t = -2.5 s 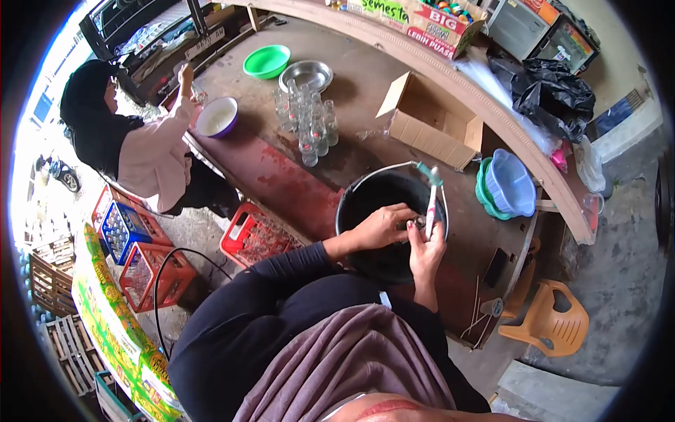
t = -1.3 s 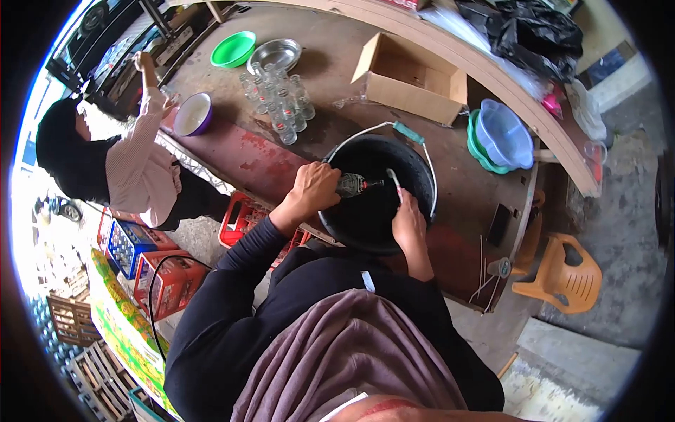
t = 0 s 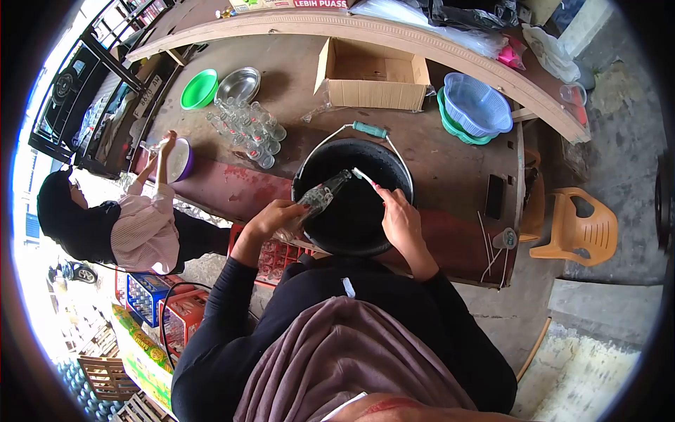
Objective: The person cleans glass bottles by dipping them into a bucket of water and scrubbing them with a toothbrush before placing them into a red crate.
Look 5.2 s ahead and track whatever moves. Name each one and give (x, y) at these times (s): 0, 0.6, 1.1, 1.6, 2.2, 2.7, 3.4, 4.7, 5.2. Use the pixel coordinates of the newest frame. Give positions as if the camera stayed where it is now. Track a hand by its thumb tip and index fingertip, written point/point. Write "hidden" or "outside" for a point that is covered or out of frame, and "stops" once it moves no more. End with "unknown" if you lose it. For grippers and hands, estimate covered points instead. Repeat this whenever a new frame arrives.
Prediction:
clear glass bottle with red logo: (319, 197) (309, 199) (313, 198) (323, 190) (316, 203) (313, 201) (322, 198) (330, 193) (331, 188)
pink and white toothbrush: (372, 184) (346, 189) (366, 195) (350, 189) (365, 192) (350, 194) (367, 186) (362, 192) (356, 186)
left hand: (302, 205)/(306, 214) (306, 212)/(293, 194) (304, 209)/(299, 192) (317, 198)/(314, 182) (305, 198)/(308, 204) (291, 194)/(315, 207) (309, 200)/(325, 203) (319, 203)/(325, 179) (325, 197)/(320, 180)
right hand: (388, 201)/(379, 187) (365, 212)/(355, 191) (376, 208)/(368, 191) (365, 208)/(355, 187) (381, 215)/(371, 195) (371, 217)/(359, 199) (385, 200)/(371, 184) (372, 204)/(365, 187) (370, 210)/(362, 185)

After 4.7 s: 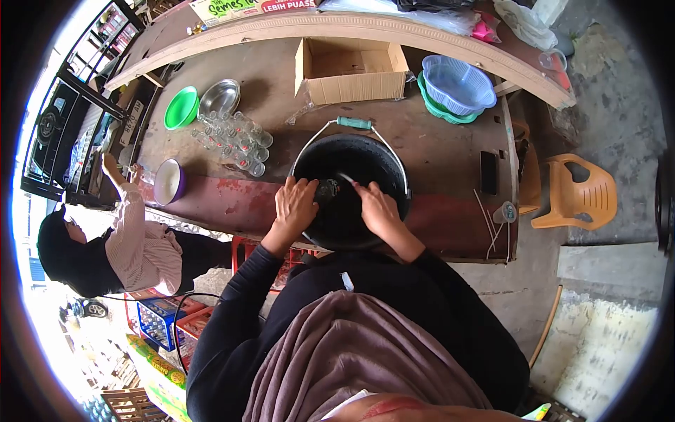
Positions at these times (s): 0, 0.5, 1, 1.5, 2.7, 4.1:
clear glass bottle with red logo: (324, 191) (323, 186) (326, 184) (333, 205) (326, 200) (303, 207)
pink and white toothbrush: (355, 186) (348, 181) (373, 154) (330, 155) (348, 192) (334, 192)
left hand: (314, 203)/(316, 178) (319, 196)/(312, 180) (309, 207)/(300, 183) (342, 215)/(337, 186) (321, 205)/(319, 192) (288, 223)/(292, 207)
right hand: (367, 196)/(358, 180) (365, 202)/(354, 179) (370, 169)/(372, 160) (327, 187)/(337, 179) (363, 205)/(353, 191) (352, 199)/(342, 191)

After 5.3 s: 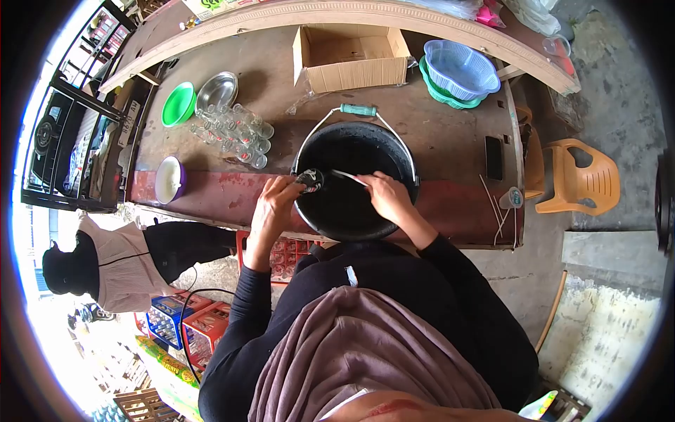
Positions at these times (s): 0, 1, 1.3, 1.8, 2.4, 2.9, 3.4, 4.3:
clear glass bottle with red logo: (309, 181) (322, 182) (322, 180) (322, 171) (293, 174) (286, 192) (292, 194) (317, 206)
pink and white toothbrush: (358, 180) (359, 185) (361, 181) (356, 164) (362, 176) (364, 190) (376, 194) (367, 187)
left hand: (296, 191)/(300, 182) (313, 160)/(297, 170) (321, 167)/(315, 162) (319, 159)/(324, 151) (275, 158)/(271, 164) (275, 183)/(269, 186) (282, 186)/(278, 187) (309, 193)/(303, 189)
right hand: (368, 183)/(358, 174) (369, 194)/(363, 179) (371, 186)/(364, 175) (366, 165)/(357, 159) (373, 180)/(369, 170) (371, 191)/(364, 185) (381, 193)/(377, 189) (380, 192)/(370, 183)

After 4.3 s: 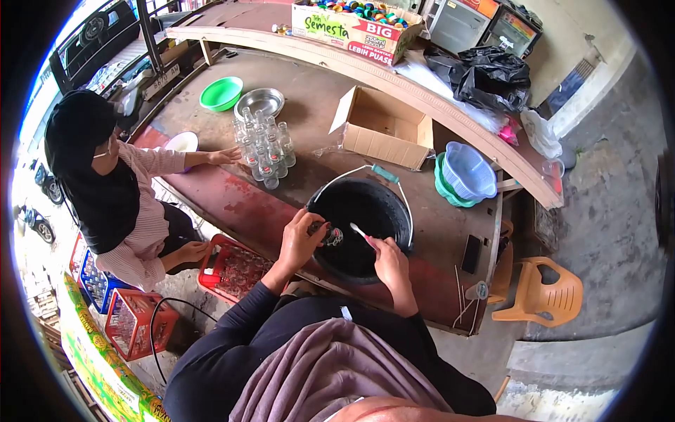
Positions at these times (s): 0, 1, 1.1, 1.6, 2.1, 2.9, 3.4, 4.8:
clear glass bottle with red logo: (328, 234) (345, 222) (346, 222) (351, 227) (349, 229) (363, 246) (358, 240) (336, 211)
pink and white toothbrush: (368, 238) (364, 225) (367, 232) (368, 226) (372, 229) (364, 220) (361, 219) (366, 224)
left hand: (326, 221)/(322, 216) (349, 211)/(353, 199) (348, 213)/(353, 201) (353, 222)/(356, 212) (350, 219)/(352, 209) (363, 248)/(365, 235) (360, 242)/(358, 226) (336, 210)/(334, 195)
right hand: (377, 247)/(372, 236) (376, 235)/(370, 221) (379, 242)/(373, 230) (376, 236)/(372, 220) (383, 241)/(380, 226) (353, 245)/(362, 227) (350, 245)/(358, 233) (375, 235)/(369, 222)

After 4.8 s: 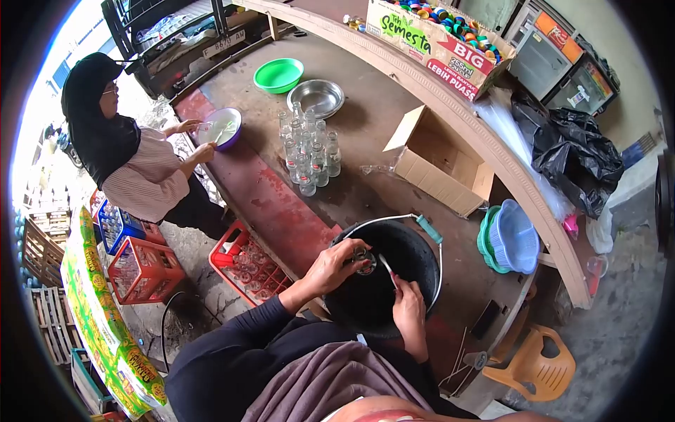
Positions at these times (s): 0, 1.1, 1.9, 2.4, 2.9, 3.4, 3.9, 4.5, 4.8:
clear glass bottle with red logo: (363, 261) (356, 281) (349, 265) (343, 263) (357, 264) (366, 259) stops
pink and white toothbrush: (391, 274) (387, 285) (392, 291) (389, 285) (384, 275) (381, 278) (385, 276) (385, 283) (385, 285)
left hand: (363, 260)/(366, 242) (357, 274)/(361, 256) (328, 244)/(327, 230) (337, 256)/(334, 243) (360, 266)/(360, 251) (370, 258)/(367, 245) (371, 261)/(373, 247) (370, 260)/(378, 245) (368, 258)/(382, 239)
right hand: (397, 288)/(395, 273) (393, 297)/(394, 281) (398, 299)/(398, 285) (394, 294)/(395, 281) (389, 290)/(389, 274) (387, 292)/(386, 277) (390, 292)/(391, 278) (391, 288)/(392, 284) (391, 290)/(390, 287)

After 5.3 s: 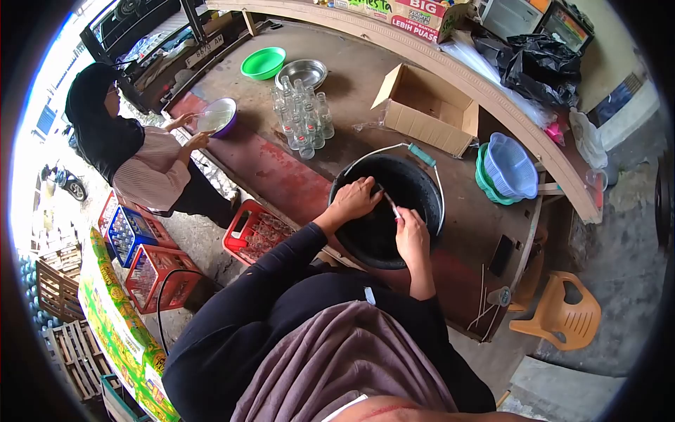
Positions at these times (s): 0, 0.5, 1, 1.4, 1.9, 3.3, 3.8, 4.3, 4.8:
clear glass bottle with red logo: (377, 194) (376, 199) (379, 208) (381, 205) (381, 204) (385, 199) (377, 202) (369, 202) (334, 189)
pink and white toothbrush: (393, 208) (393, 213) (399, 221) (400, 211) (397, 215) (406, 211) (419, 215) stops
left hand: (379, 193)/(368, 184) (375, 197)/(368, 185) (375, 191)/(369, 186) (380, 195)/(373, 186) (376, 201)/(373, 189) (376, 197)/(375, 181) (367, 194)/(365, 178) (355, 202)/(353, 181) (331, 190)/(330, 169)
right hand: (399, 215)/(399, 208) (402, 221)/(401, 214) (405, 224)/(404, 217) (407, 223)/(407, 213) (404, 226)/(403, 217) (411, 223)/(411, 209) (426, 234)/(426, 220) (428, 241)/(427, 225) (422, 238)/(424, 223)

